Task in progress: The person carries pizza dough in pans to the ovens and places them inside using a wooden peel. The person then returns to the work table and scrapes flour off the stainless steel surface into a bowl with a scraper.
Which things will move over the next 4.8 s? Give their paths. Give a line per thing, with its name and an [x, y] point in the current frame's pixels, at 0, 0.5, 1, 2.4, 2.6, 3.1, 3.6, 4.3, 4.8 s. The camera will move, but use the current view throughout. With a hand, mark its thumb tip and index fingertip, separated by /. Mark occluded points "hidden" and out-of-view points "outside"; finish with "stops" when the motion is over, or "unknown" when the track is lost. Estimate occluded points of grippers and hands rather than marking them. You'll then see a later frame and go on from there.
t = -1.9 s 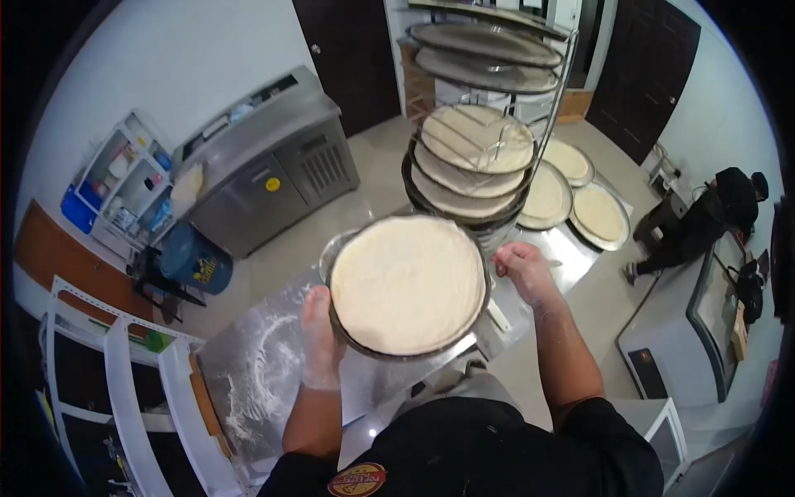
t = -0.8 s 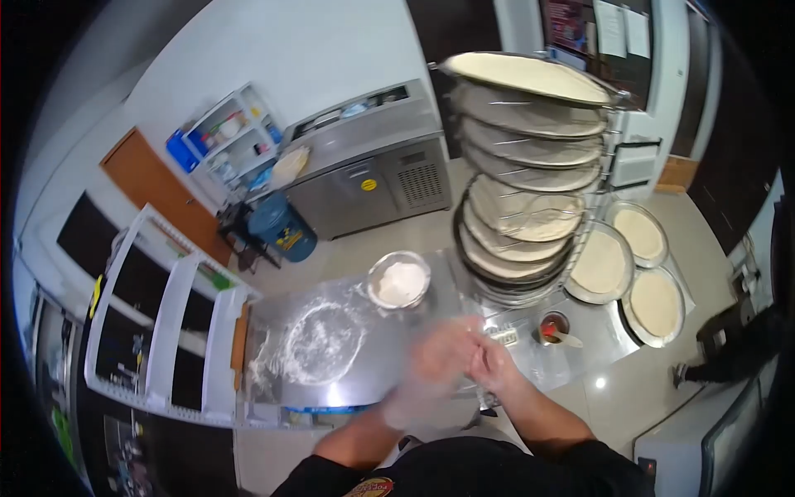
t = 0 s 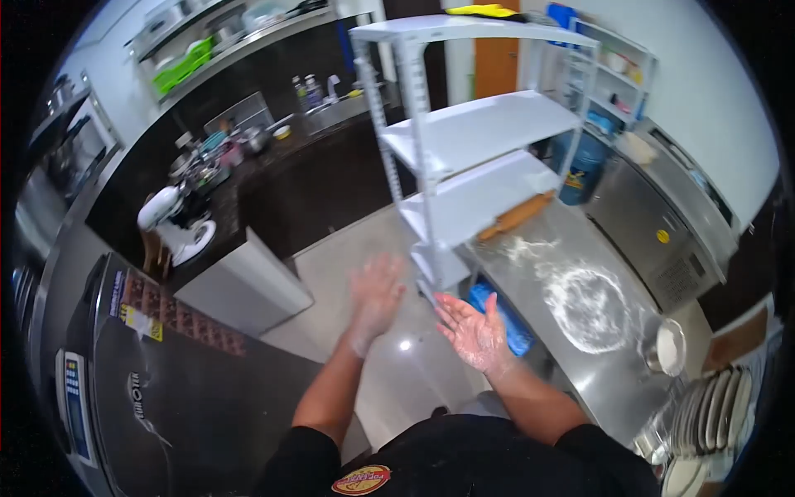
left hand: [422, 293]/[418, 267] [346, 251]/[336, 247] [243, 193]/[241, 190] [355, 81]/[358, 79] [373, 76]/[380, 72] [447, 66]/[455, 61] [479, 56]/[484, 55] [480, 49]/[479, 49] [444, 45]/[441, 45]
right hand: [493, 292]/[445, 298] [337, 218]/[310, 236] [272, 174]/[258, 189] [379, 73]/[377, 79] [397, 73]/[398, 81] [471, 65]/[470, 68] [500, 57]/[494, 58] [496, 48]/[487, 47] [460, 39]/[451, 39]

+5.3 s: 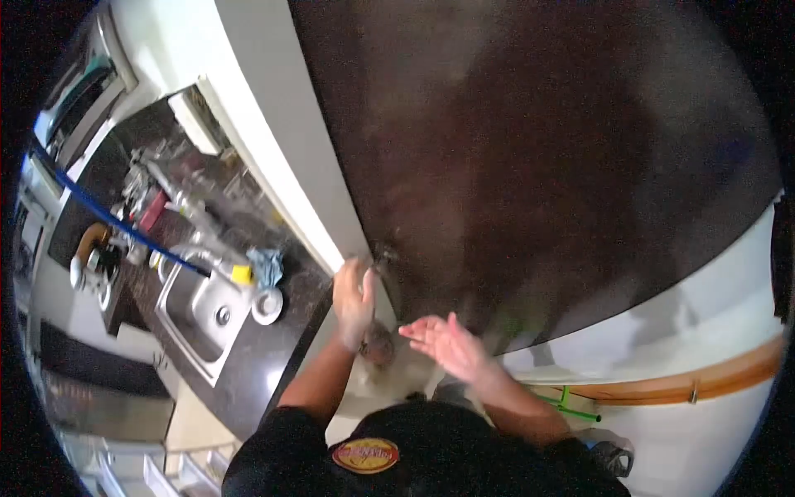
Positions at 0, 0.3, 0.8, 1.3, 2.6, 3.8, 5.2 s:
dark brown door with round knob: [534, 162] [525, 149] [578, 167] [629, 207] hidden hidden hidden
wooden pizza peel: hidden hidden [373, 52] [373, 52] [347, 89] [363, 160] [343, 99]
left hand: [376, 276]/[365, 263] [377, 259]/[388, 270] [453, 189]/[445, 197] [531, 181]/[524, 176] [317, 98]/[321, 100] [330, 193]/[329, 192] [298, 137]/[297, 134]
right hand: [452, 318]/[415, 322] [430, 314]/[414, 321] [452, 246]/[443, 255] [507, 210]/[500, 211] [367, 94]/[362, 86] [378, 156]/[369, 154] [335, 97]/[336, 98]

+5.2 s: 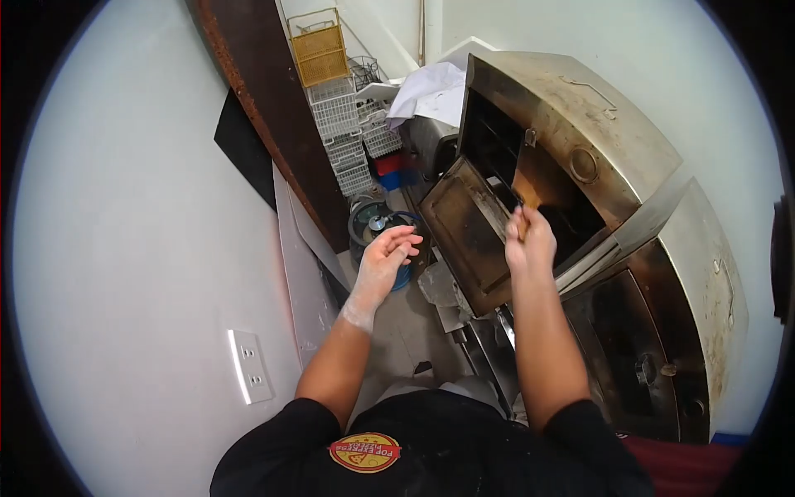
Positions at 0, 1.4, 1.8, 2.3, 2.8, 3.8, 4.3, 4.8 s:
wooden pizza peel: [534, 189] [483, 313] [499, 317] [559, 241] [540, 285] outside outside [630, 482]
wide stained oven door: [621, 354] [621, 354] [621, 354] [621, 354] [621, 354] [625, 380] [625, 414] [573, 449]
pizza pan with par-baked crust: hidden [436, 223] [456, 225] [549, 193] [561, 192] stops
left hand: [407, 246]/[412, 231] [455, 260]/[458, 229] [491, 261]/[496, 237] [472, 246]/[469, 226] [376, 241]/[364, 236] [625, 374]/[632, 364] [632, 392]/[638, 379] [540, 414]/[545, 404]
right hand: [527, 205]/[528, 209] [483, 336]/[480, 340] [488, 333]/[487, 338] [515, 257]/[513, 266] [518, 307]/[519, 316] outside outside outside

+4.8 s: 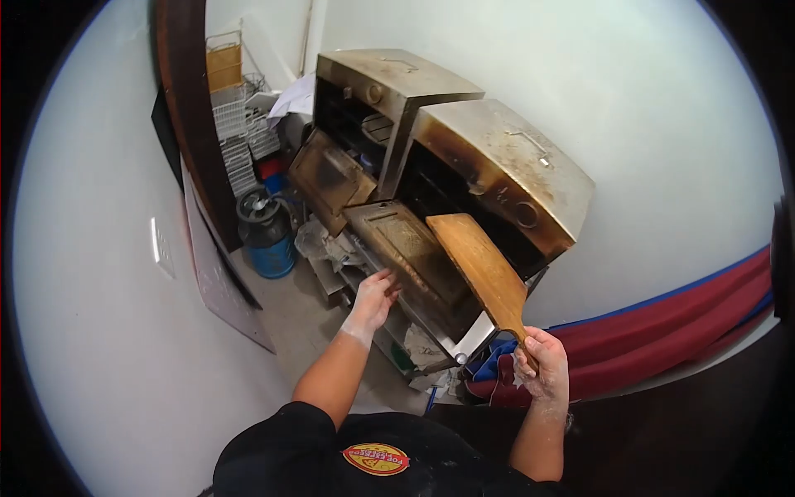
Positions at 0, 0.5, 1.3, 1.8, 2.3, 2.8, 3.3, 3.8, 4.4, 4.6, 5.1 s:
wooden pizza peel: [483, 268] [479, 222] [471, 270] [427, 327] [434, 331] [467, 257] [410, 249] [444, 102] stops
wide stained oven door: [414, 267] [411, 284] stops
pizza pan with par-baked crust: hidden hidden [464, 217] [402, 259] [411, 264] [489, 224] [490, 217] stops
left hand: [390, 273]/[394, 268] [338, 313]/[338, 305] [379, 248]/[390, 218] [420, 286]/[420, 247] [433, 299]/[434, 267] [434, 273]/[431, 252] [381, 257]/[379, 234] [342, 290]/[344, 261] [339, 342]/[325, 295] [354, 403]/[312, 345] unknown
right hand: [532, 335]/[517, 329] [494, 250]/[489, 253] [474, 309]/[474, 318] [451, 365]/[453, 370] [458, 367]/[458, 371] [467, 300]/[468, 308] [450, 309]/[454, 320] [392, 100]/[390, 102] [391, 291]/[383, 235] [382, 365]/[359, 319] unknown

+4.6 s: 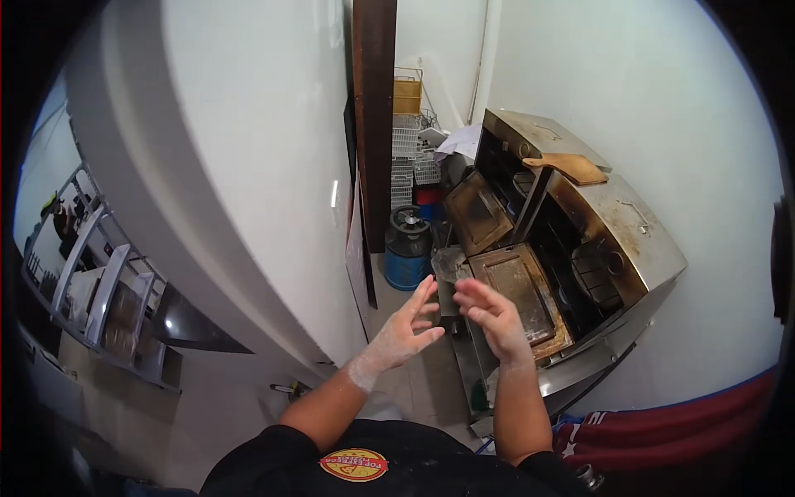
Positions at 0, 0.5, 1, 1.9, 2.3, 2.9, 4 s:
left hand: [441, 334]/[434, 281] [188, 407]/[201, 357] [109, 381]/[114, 354] [72, 348]/[70, 331] [93, 269]/[97, 252] [123, 200]/[126, 195] [121, 163]/[122, 159]
right hand: [474, 313]/[471, 280] [251, 407]/[224, 359] [150, 357]/[144, 338] [97, 300]/[97, 304] [133, 229]/[134, 213] [146, 181]/[148, 176] [129, 159]/[129, 161]

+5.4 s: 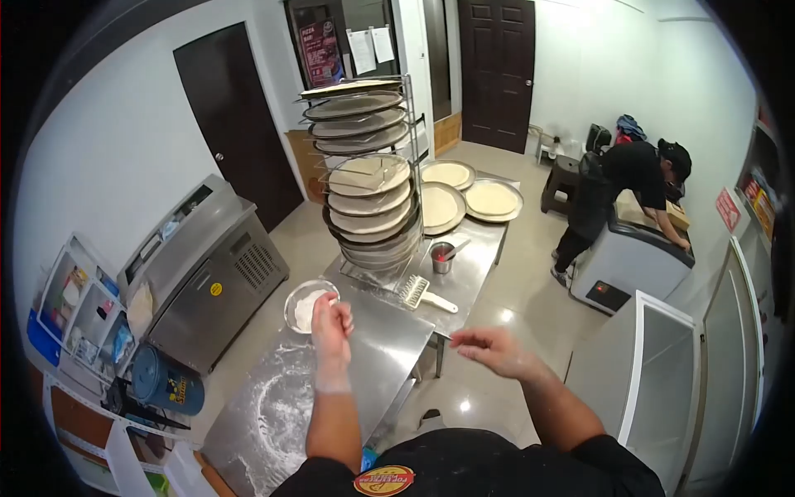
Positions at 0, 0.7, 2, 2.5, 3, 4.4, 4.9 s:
dark pizza pan with dough: [371, 224] [392, 202] outside hidden hidden hidden hidden
dark pizza pan with dough: [369, 201] [391, 184] outside hidden hidden hidden hidden
left hand: [331, 301]/[336, 293] [352, 215]/[354, 219] outside unknown
right hand: [462, 352]/[454, 340] [416, 177]/[413, 177] outside outside unknown

